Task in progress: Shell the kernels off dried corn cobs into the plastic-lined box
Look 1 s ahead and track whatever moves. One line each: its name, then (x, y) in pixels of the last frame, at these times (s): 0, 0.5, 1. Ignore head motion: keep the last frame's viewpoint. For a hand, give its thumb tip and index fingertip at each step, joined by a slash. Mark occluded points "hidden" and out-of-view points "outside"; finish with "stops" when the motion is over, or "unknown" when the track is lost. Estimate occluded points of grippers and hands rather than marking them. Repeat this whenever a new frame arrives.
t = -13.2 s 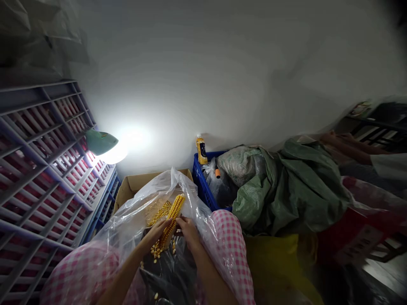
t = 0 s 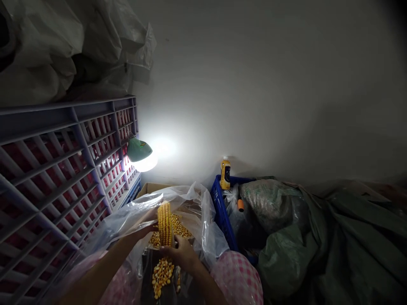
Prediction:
dried yellow corn cob: (165, 225) (175, 227) (168, 226)
clear plastic liner bag: (169, 240) (162, 233) (167, 241)
left hand: (159, 215)/(161, 203) (120, 184)/(132, 179) (168, 203)/(170, 212)
right hand: (161, 248)/(162, 244) (174, 230)/(175, 242) (166, 237)/(165, 244)

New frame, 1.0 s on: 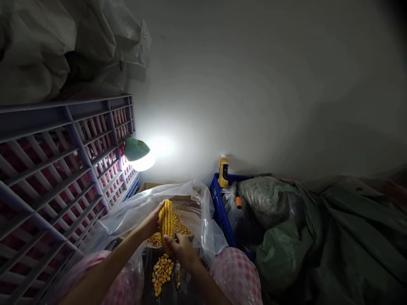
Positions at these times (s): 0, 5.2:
dried yellow corn cob: (167, 225) (163, 235)

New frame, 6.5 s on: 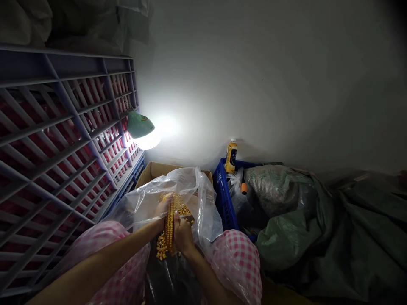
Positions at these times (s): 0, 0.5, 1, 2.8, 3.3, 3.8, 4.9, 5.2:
dried yellow corn cob: (170, 223) (173, 226) (175, 225) (172, 241) (181, 228) (190, 214) (185, 196) (187, 203)
right hand: (179, 211)/(171, 224) (176, 207)/(172, 211) (182, 202)/(176, 209) (187, 201)/(182, 210) (191, 197)/(187, 201) (183, 218)/(184, 210) (177, 200)/(182, 196) (181, 204)/(182, 201)

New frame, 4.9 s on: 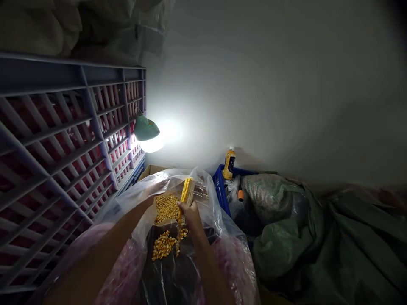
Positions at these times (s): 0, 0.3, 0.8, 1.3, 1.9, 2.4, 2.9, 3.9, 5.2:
dried yellow corn cob: (186, 199) (187, 207) (187, 207) (187, 211) (184, 212) (187, 207) (196, 200) (192, 205) (193, 207)
left hand: (165, 182)/(167, 179) (168, 170)/(169, 172) (182, 183)/(179, 187) (182, 199)/(182, 201) (180, 201)/(179, 204) (183, 189)/(184, 189) unknown
right hand: (179, 203)/(183, 200) (183, 207)/(183, 205) (186, 205)/(181, 206) (184, 207)/(180, 205) (181, 208)/(178, 204) (189, 207)/(182, 204) (201, 193)/(201, 190) (185, 201)/(190, 198) (185, 204)/(190, 198)

